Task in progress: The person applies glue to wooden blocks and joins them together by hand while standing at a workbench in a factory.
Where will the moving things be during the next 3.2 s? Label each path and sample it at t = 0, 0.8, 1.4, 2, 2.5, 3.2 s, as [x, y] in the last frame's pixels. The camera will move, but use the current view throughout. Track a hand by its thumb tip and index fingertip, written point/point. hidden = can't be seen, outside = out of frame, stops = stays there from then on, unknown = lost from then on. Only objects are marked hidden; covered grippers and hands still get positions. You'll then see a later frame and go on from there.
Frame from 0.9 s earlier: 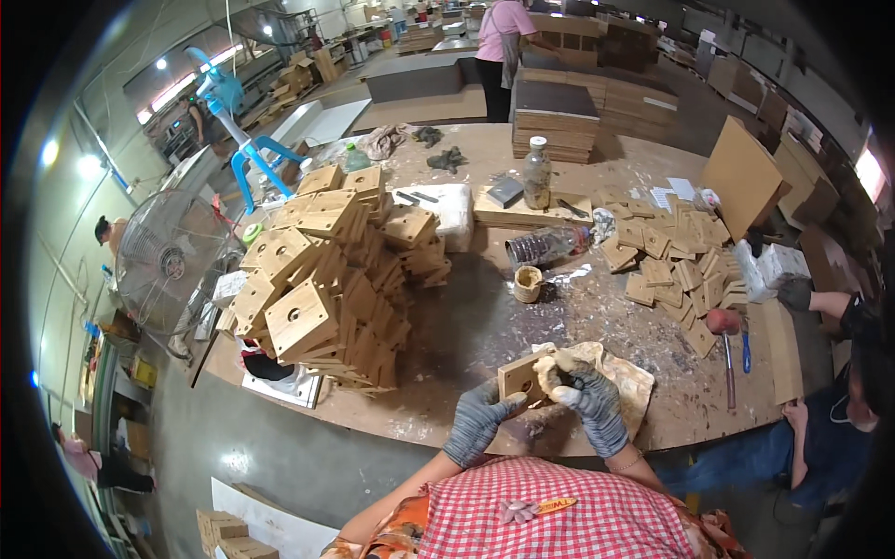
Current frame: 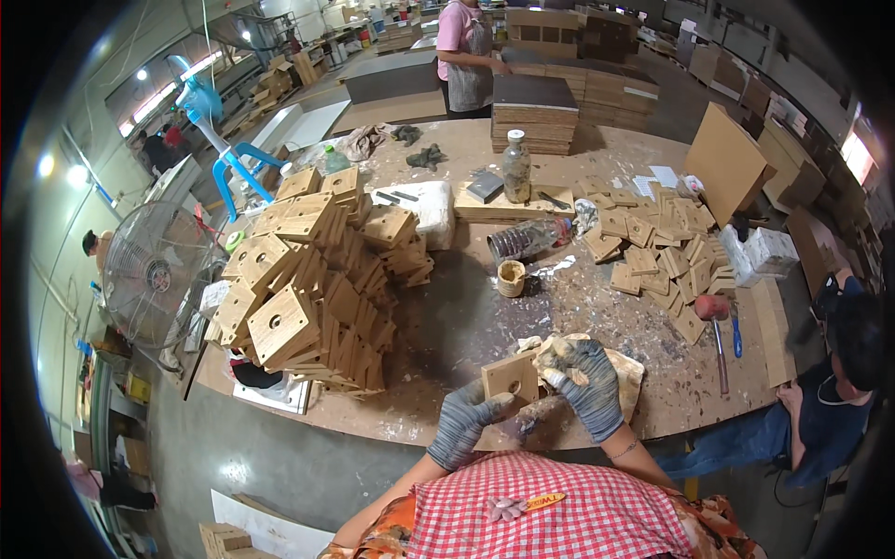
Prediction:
square wooden block with center hole: [512, 382] [469, 367] [504, 385] [518, 394] [517, 388] [484, 391]
small glue-soaked applicator wad: [551, 359] [522, 355] [511, 353] [500, 352] stops
stained cream cloth: [620, 376] [620, 376] [582, 370] [561, 374] [579, 350] [594, 359]
left hand: [510, 399]/[509, 382] [467, 377]/[466, 366] [507, 399]/[506, 389] [524, 407]/[521, 393] [514, 401]/[509, 384] [500, 408]/[469, 373]
right hand: [549, 377]/[556, 348] [523, 370]/[528, 347] [522, 377]/[527, 357] [534, 378]/[537, 361] [577, 340]/[582, 328] [494, 397]/[485, 385]

